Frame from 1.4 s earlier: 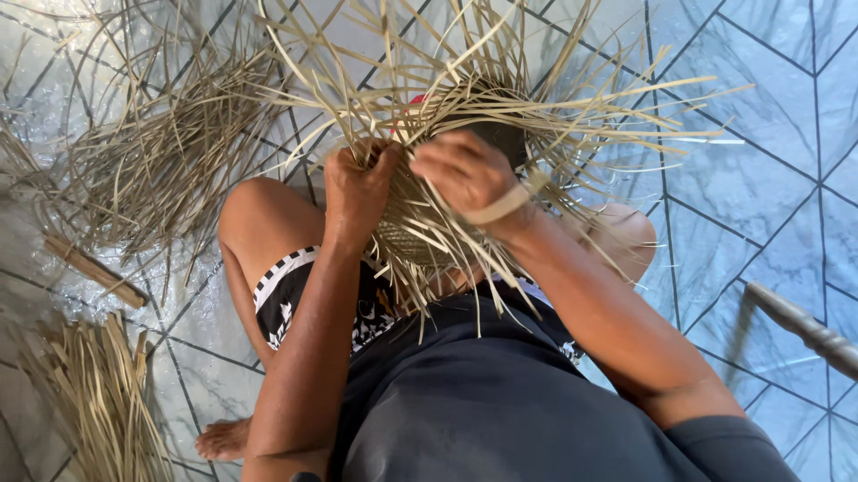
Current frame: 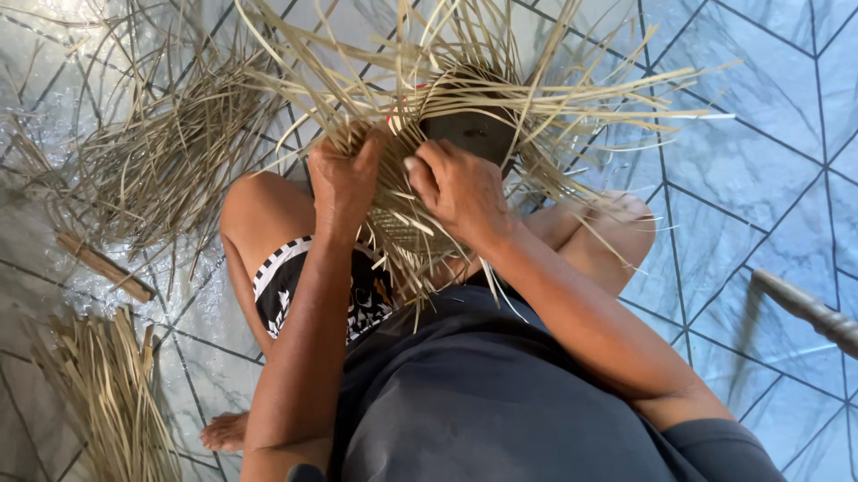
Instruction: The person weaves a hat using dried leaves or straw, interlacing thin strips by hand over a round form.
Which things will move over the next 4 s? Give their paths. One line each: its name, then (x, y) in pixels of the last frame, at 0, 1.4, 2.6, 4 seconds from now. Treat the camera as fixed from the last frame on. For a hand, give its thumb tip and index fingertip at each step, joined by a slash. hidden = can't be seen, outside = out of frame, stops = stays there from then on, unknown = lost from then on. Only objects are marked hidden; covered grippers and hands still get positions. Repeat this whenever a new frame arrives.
partly woven straw hat on a dark round form: (422, 163) (444, 172) (438, 179) (416, 176)
left hand: (374, 133)/(377, 136) (384, 141)/(381, 162) (374, 155)/(360, 170) (294, 221)/(296, 217)
right hand: (410, 160)/(419, 163) (519, 294)/(506, 293) (837, 172)/(806, 126) (402, 124)/(407, 122)

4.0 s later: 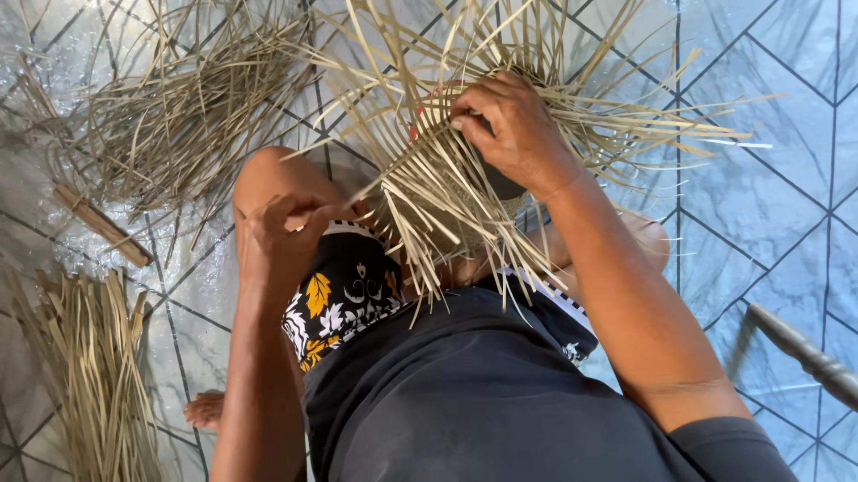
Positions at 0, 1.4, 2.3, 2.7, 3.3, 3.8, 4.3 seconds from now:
left hand: (325, 204)/(326, 200) (359, 212)/(349, 229) (368, 177)/(379, 177) (377, 175)/(382, 162) (383, 162)/(397, 176) (381, 163)/(391, 168) (382, 162)/(387, 168)
right hand: (451, 119)/(455, 118) (427, 131)/(431, 132) (417, 140)/(420, 136) (417, 133)/(421, 135) (529, 55)/(537, 53) (560, 45)/(573, 30) (424, 158)/(447, 165)

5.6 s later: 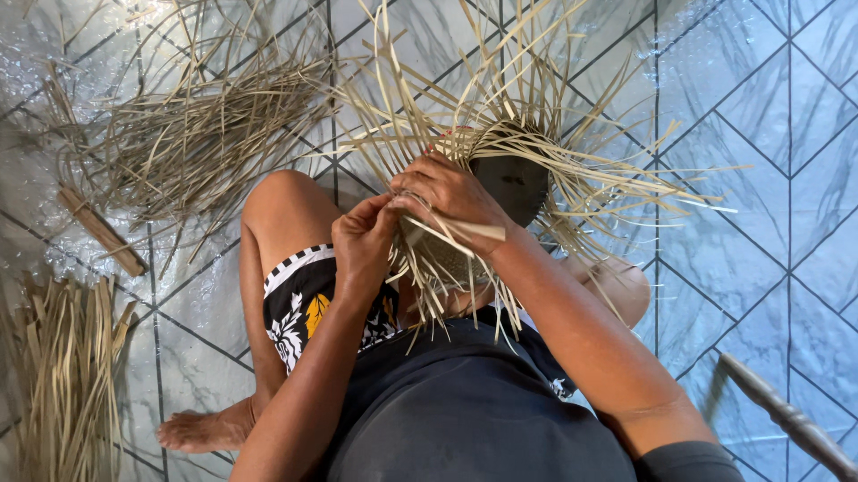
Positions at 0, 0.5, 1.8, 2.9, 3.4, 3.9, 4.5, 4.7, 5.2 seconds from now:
left hand: (397, 202)/(403, 198) (394, 204)/(403, 199) (394, 197)/(400, 193) (398, 189)/(400, 188) (405, 190)/(410, 198) (401, 188)/(408, 202) (409, 176)/(414, 198) stops
right hand: (398, 197)/(392, 187) (400, 209)/(396, 208) (402, 194)/(393, 188) (405, 185)/(396, 168) (424, 211)/(413, 207) (401, 170)/(395, 163) (431, 202)/(418, 197) (425, 204)/(419, 199) (417, 170)/(416, 163)

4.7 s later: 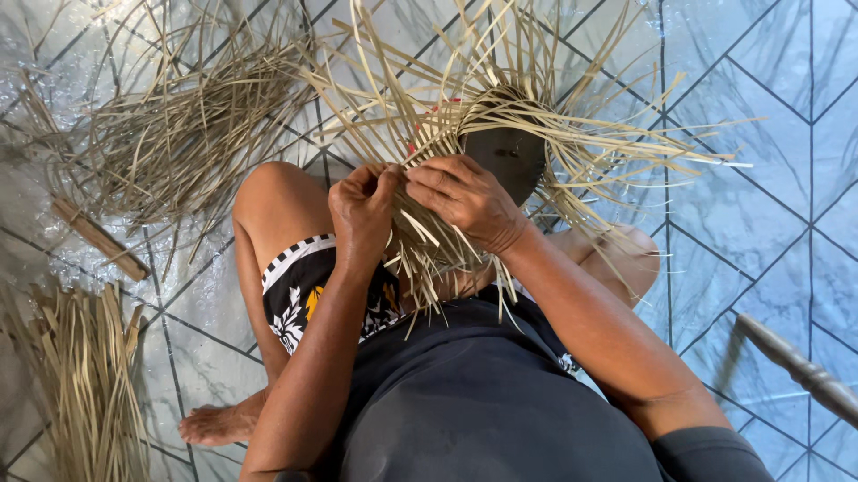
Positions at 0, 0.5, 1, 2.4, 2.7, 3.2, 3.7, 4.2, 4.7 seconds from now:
partly woven straw hat on a dark round form: (459, 185) (460, 183) (461, 181) (464, 184) (465, 186) (465, 190) (464, 188) (459, 203) (465, 184)
left hand: (390, 167)/(398, 186) (394, 164)/(401, 180) (392, 158)/(398, 172) (402, 155)/(404, 174) (402, 158)/(405, 176) (398, 155)/(403, 182) (397, 162)/(408, 172) (396, 162)/(406, 191) (413, 172)/(413, 173)
right hand: (410, 189)/(404, 184) (398, 153)/(397, 146) (397, 161)/(394, 155) (425, 193)/(421, 181) (425, 211)/(425, 195) (438, 232)/(438, 198) (456, 279)/(460, 273) (459, 305)/(462, 297) (279, 231)/(227, 193)

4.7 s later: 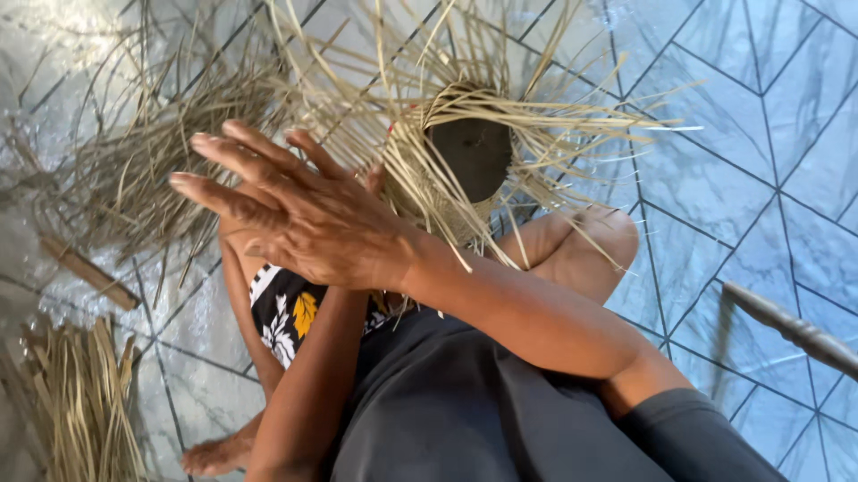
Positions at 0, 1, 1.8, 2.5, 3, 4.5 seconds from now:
partly woven straw hat on a dark round form: (436, 174) (436, 180) (442, 167) (440, 161) (437, 152) (447, 154)
left hand: (384, 167)/(385, 168) (428, 217)/(412, 204) (438, 215)/(421, 205) (387, 154)/(393, 173) (418, 143)/(400, 142) (409, 123)/(374, 144)
right hand: (256, 224)/(200, 185) (474, 151)/(483, 152) (474, 129)/(478, 121) (429, 200)/(433, 177) (439, 97)/(430, 97) (666, 61)/(661, 50)

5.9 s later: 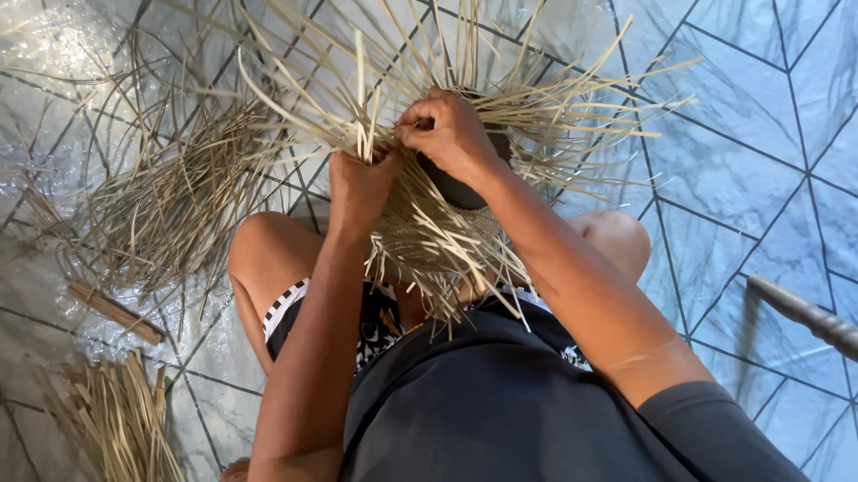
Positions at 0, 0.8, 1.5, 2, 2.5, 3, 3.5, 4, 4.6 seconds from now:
partly woven straw hat on a dark round form: (440, 198) (441, 195) (432, 198) (430, 197) (425, 198) (420, 205) (420, 207) (420, 216) (424, 208)
left hand: (400, 155)/(399, 173) (400, 201)/(368, 229) (355, 231)/(349, 232) (362, 232)/(365, 229) (363, 235)/(370, 231) (363, 243)/(369, 239) (358, 264)/(362, 252) (360, 268)/(363, 257) (376, 241)/(379, 239)
right hand: (401, 137)/(407, 134) (363, 227)/(368, 233) (318, 290)/(322, 298) (413, 202)/(394, 190) (397, 213)/(380, 196) (378, 236)/(370, 230) (458, 248)/(412, 257) (397, 260)/(393, 256) (379, 239)/(379, 238)

